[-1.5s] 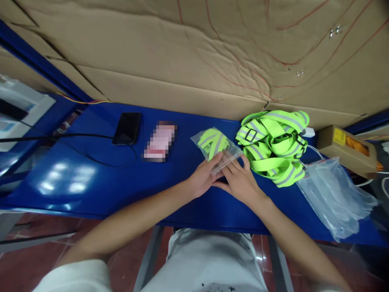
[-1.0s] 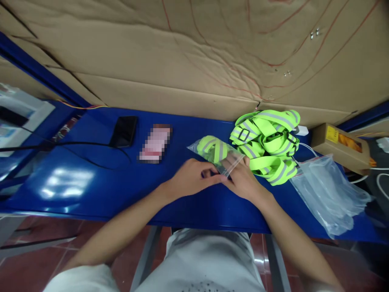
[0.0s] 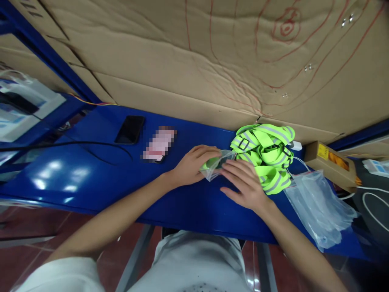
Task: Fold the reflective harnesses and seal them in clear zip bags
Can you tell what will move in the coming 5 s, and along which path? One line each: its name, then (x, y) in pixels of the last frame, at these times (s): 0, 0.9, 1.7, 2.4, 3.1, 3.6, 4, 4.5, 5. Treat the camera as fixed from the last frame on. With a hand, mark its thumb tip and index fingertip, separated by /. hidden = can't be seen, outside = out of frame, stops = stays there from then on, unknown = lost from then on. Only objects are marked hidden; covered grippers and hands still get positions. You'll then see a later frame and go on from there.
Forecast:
clear zip bag with folded reflective harness: (214, 163) (213, 179) (215, 188) (215, 197) (215, 204) (213, 209) (215, 204) (209, 192) (201, 143)
left hand: (213, 172)/(224, 158) (213, 159)/(223, 158) (218, 166)/(227, 166) (222, 176)/(231, 175) (218, 173)/(218, 177) (221, 181)/(219, 183) (219, 175)/(214, 179) (216, 167)/(212, 169) (202, 136)/(202, 122)
right hand: (219, 187)/(216, 172) (239, 165)/(238, 168) (234, 171)/(237, 174) (229, 177)/(231, 180) (224, 179)/(224, 182) (221, 185)/(220, 185) (224, 182)/(225, 185) (227, 175)/(224, 176) (274, 156)/(278, 147)

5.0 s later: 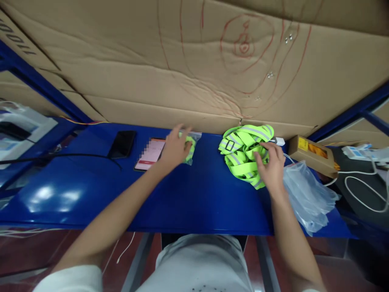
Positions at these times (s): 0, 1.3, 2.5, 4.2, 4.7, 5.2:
neon green reflective harness: (254, 158) (212, 172) (209, 205) (199, 248) (200, 189) (205, 193)
left hand: (190, 141)/(190, 129) (190, 174)/(196, 166) (175, 270)/(186, 268) (38, 191)/(51, 193) unknown
right hand: (257, 152)/(260, 143) (204, 199)/(187, 195) (247, 178)/(245, 169) (358, 183)/(325, 167) (376, 171)/(359, 161) unknown

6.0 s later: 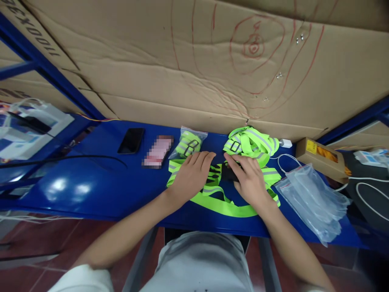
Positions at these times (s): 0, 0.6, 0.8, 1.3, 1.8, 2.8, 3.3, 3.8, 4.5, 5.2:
neon green reflective harness: (216, 185) (225, 180) (226, 176) (226, 162) (227, 160) (234, 155) (236, 155) (224, 160) (192, 114) (178, 101)
left hand: (204, 165)/(213, 155) (227, 181)/(228, 138) (227, 178)/(235, 140) (234, 138)/(235, 138) (242, 145)/(244, 122) (249, 156)/(250, 127) (252, 155)/(256, 143) (225, 121)/(238, 132) (179, 95)/(195, 63) (166, 84)/(164, 47)
right hand: (240, 175)/(225, 155) (242, 167)/(235, 138) (248, 154)/(253, 122) (242, 145)/(230, 121) (229, 133)/(232, 130) (254, 121)/(255, 115) (252, 124)/(258, 108) (251, 139)/(232, 132) (218, 166)/(210, 156) (212, 167)/(200, 141)

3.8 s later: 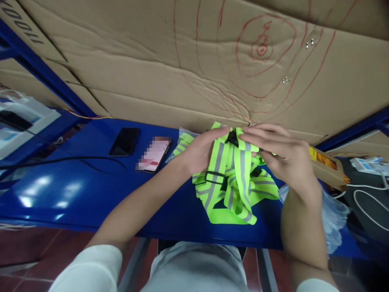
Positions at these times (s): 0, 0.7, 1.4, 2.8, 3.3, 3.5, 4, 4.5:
neon green reflective harness: (230, 170) (195, 118) (180, 103) (229, 164) (231, 163) (236, 160) (229, 155) (235, 165)
left hand: (232, 128)/(245, 139) (183, 97)/(203, 62) (168, 84)/(168, 42) (244, 155)/(250, 137) (248, 152)/(254, 142) (253, 163)/(260, 154) (237, 151)/(244, 141) (243, 162)/(252, 158)
right hand: (259, 148)/(240, 140) (221, 175)/(212, 163) (214, 175)/(202, 147) (248, 143)/(252, 123) (252, 146)/(253, 125) (260, 145)/(263, 122) (251, 159)/(250, 128) (246, 160)/(243, 143)

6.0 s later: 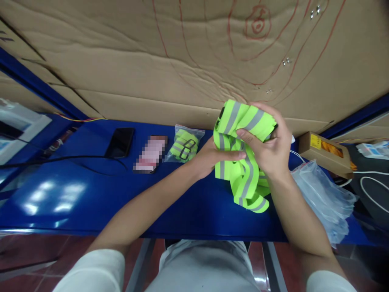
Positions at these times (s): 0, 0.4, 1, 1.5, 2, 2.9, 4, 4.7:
neon green reflective harness: (242, 142) (253, 127) (265, 118) (254, 130) (238, 144) (218, 121) (206, 113) (230, 142)
left hand: (249, 156)/(246, 136) (228, 124)/(246, 134) (236, 142)/(232, 129) (225, 131)/(234, 119) (244, 158)/(244, 144) (218, 131)/(220, 110) (203, 117)/(207, 92) unknown
right hand: (238, 132)/(246, 107) (257, 123)/(281, 93) (279, 106)/(281, 97) (255, 131)/(274, 99) (233, 138)/(241, 112) (238, 140)/(232, 137) (251, 142)/(228, 142) (245, 143)/(233, 142)

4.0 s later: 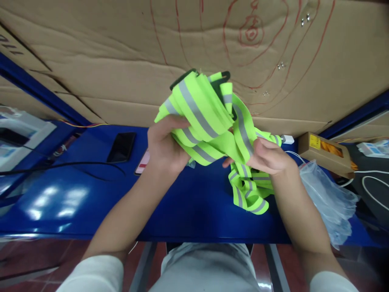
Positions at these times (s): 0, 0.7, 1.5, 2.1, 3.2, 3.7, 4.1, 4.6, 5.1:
neon green reflective harness: (204, 118) (228, 145) (230, 135) (224, 139) (219, 137) (201, 161) (207, 168) (207, 170) (199, 163)
clear zip bag: hidden hidden hidden hidden hidden (341, 182) (233, 146) (230, 145) (228, 148)
right hand: (247, 144)/(226, 145) (242, 146)/(231, 144) (246, 127)/(231, 131) (232, 129)/(227, 128) (242, 132)/(236, 126) (309, 166)/(322, 173) (227, 166)/(217, 158) (228, 164)/(224, 157) (216, 179)/(207, 166)

